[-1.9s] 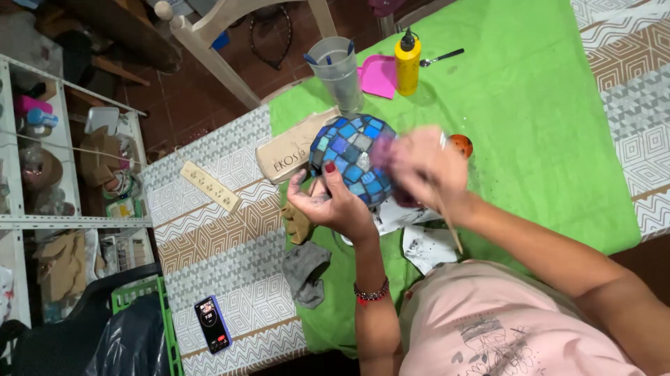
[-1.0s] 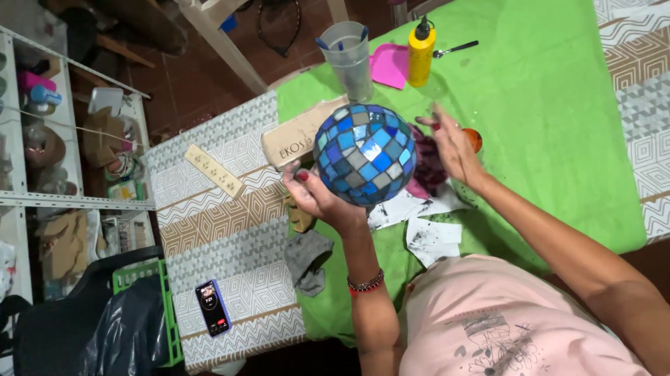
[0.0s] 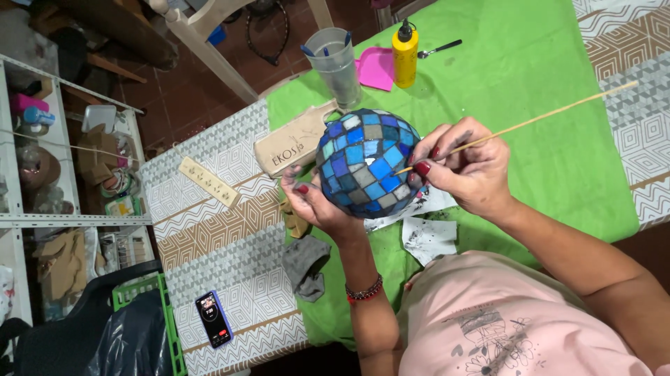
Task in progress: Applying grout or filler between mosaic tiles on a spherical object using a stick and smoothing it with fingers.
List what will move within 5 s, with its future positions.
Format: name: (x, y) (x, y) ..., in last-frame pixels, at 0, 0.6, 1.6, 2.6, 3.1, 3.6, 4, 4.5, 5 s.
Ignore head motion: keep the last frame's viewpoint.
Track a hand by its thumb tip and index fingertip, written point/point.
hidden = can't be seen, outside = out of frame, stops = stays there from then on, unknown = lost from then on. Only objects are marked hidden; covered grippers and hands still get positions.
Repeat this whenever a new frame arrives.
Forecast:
long wooden skewer: (516, 127) (511, 130) (507, 144) (518, 147) (507, 154) (505, 157) (503, 156) (510, 147) (504, 135)
left hand: (295, 184)/(292, 164) (299, 186)/(293, 168) (314, 170)/(302, 165) (316, 172)/(307, 168) stops
right hand: (415, 166)/(438, 161) (415, 166)/(437, 164) (408, 173)/(438, 171) (411, 177)/(441, 178) (409, 176)/(439, 177) (404, 185)/(432, 185) (406, 185)/(431, 184) (413, 178)/(438, 178) (417, 166)/(438, 165)

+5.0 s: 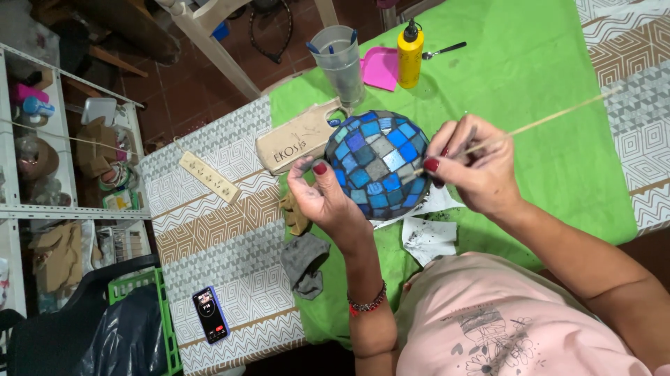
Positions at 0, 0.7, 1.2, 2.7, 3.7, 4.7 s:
blue mosaic sphere: (377, 164) (376, 164) (372, 163) (358, 162) (373, 161) (359, 162)
long wooden skewer: (511, 134) (509, 150) (490, 202) (472, 218) (489, 154) hidden
left hand: (321, 164)/(312, 162) (324, 167)/(311, 166) (328, 170)/(312, 169) (322, 180)/(303, 181) (334, 155)/(307, 159) (323, 172)/(298, 181)
right hand: (422, 162)/(443, 163) (416, 166)/(440, 168) (407, 187)/(429, 193) (399, 193)/(424, 203) (411, 170)/(434, 165) (403, 213)/(401, 194)

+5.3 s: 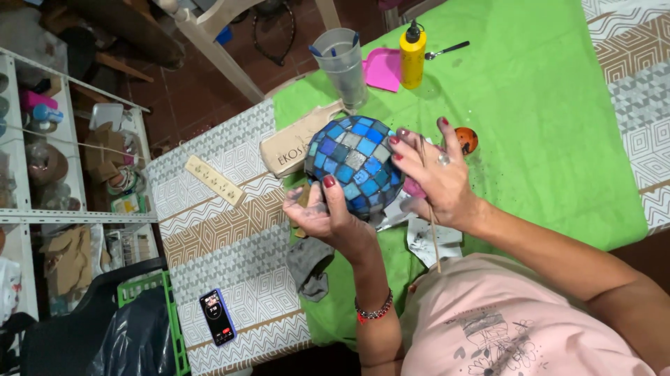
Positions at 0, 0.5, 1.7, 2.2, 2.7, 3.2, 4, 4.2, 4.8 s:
blue mosaic sphere: (355, 167) (356, 165) (378, 169) (381, 165) (385, 153) (388, 156) (378, 149) (370, 153) (373, 156)
long wooden skewer: (431, 209) (428, 240) (451, 198) (451, 182) (464, 164) (468, 161) (496, 150) (523, 175) (483, 223)
left hand: (330, 180)/(299, 190) (338, 181)/(304, 190) (325, 172)/(312, 174) (322, 169)/(318, 171) (338, 171)/(311, 156) (349, 215)/(325, 177) (429, 172)/(353, 175) (426, 176)/(345, 183) (418, 194)/(338, 214)
right hand: (395, 215)/(384, 169) (388, 240)/(367, 200) (421, 213)/(400, 162) (424, 203)/(404, 116) (430, 150)/(403, 127) (444, 143)/(404, 132) (482, 102)/(442, 75) (498, 145)/(455, 118) (406, 198)/(429, 206)

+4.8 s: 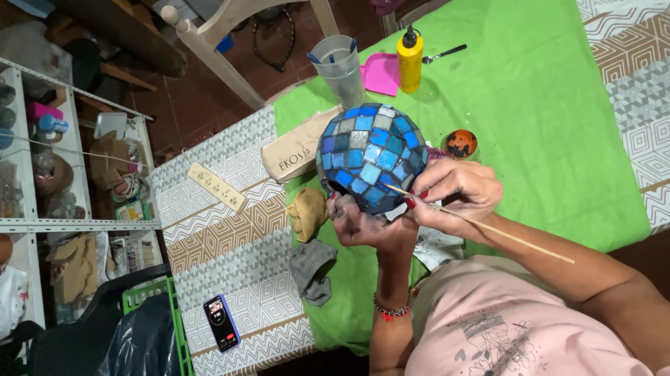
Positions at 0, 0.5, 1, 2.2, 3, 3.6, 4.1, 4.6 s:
blue mosaic sphere: (372, 158) (371, 159) (369, 161) (358, 164) (366, 163) (377, 157) (380, 157) (369, 165)
long wooden skewer: (479, 223) (477, 217) (496, 242) (418, 193) (419, 195) (442, 187) (459, 159) (515, 130)
left hand: (417, 196)/(337, 215) (417, 191)/(341, 217) (416, 187)/(340, 219) (393, 185)/(335, 206) (401, 186)/(335, 200) (403, 184)/(321, 176) (340, 198)/(320, 166) (354, 189)/(326, 193)
right hand: (403, 199)/(426, 207) (407, 197)/(427, 205) (411, 205)/(435, 214) (394, 242)/(406, 217) (389, 241)/(404, 214) (411, 176)/(393, 134) (429, 139)/(389, 139) (493, 89)/(449, 76)

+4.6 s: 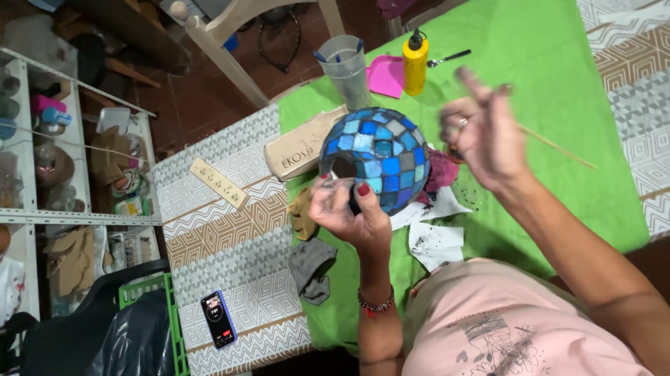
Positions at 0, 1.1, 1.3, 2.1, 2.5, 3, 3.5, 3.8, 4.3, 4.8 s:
blue mosaic sphere: (375, 161) (389, 166) (390, 164) (384, 159) (384, 159) (387, 158) (385, 162) (387, 162) (382, 163) (372, 163)
long wooden skewer: (520, 128) (523, 124) (524, 120) (500, 102) (512, 113) (523, 136) (515, 146) (507, 172) (475, 232) (452, 209)
left hand: (360, 184)/(331, 188) (376, 192)/(351, 202) (378, 191)/(351, 203) (366, 168)/(338, 182) (365, 168)/(338, 184) (366, 170)/(338, 187) (367, 172)/(339, 191) (366, 174)/(338, 195) (350, 167)/(324, 175) (350, 165)/(327, 173)
right hand: (500, 87)/(455, 74) (432, 158)/(456, 147) (431, 159)/(455, 150) (416, 146)/(436, 137) (416, 149)/(438, 145) (416, 160)/(439, 160) (417, 168)/(440, 169) (417, 172)/(440, 177) (424, 226)/(426, 210) (418, 226)/(417, 201)

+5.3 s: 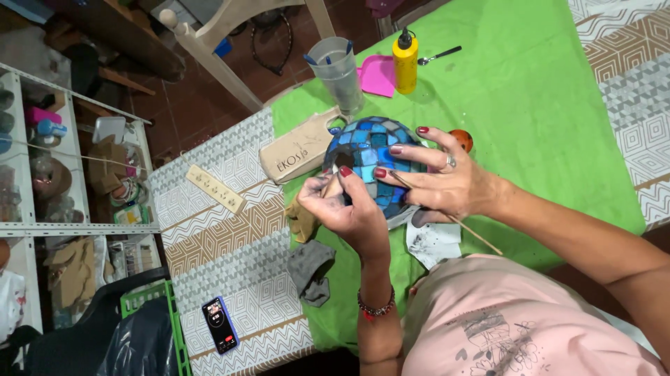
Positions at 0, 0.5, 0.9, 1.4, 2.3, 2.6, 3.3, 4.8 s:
long wooden skewer: (445, 213) (447, 134) (430, 143) (458, 157) (447, 161) (481, 158) (520, 181) (509, 224)
left hand: (348, 170)/(329, 180) (339, 172)/(314, 179) (341, 167)/(320, 170) (365, 192)/(314, 171) (363, 195)/(313, 170) (338, 173)/(311, 164) (330, 182)/(317, 165) (337, 196)/(309, 185)
right hand: (413, 228)/(407, 199) (434, 140)/(417, 119) (418, 145)/(391, 138) (411, 136)/(390, 137) (398, 157)/(399, 126) (434, 118)/(420, 104) (420, 191)/(440, 191) (404, 195)/(425, 205)

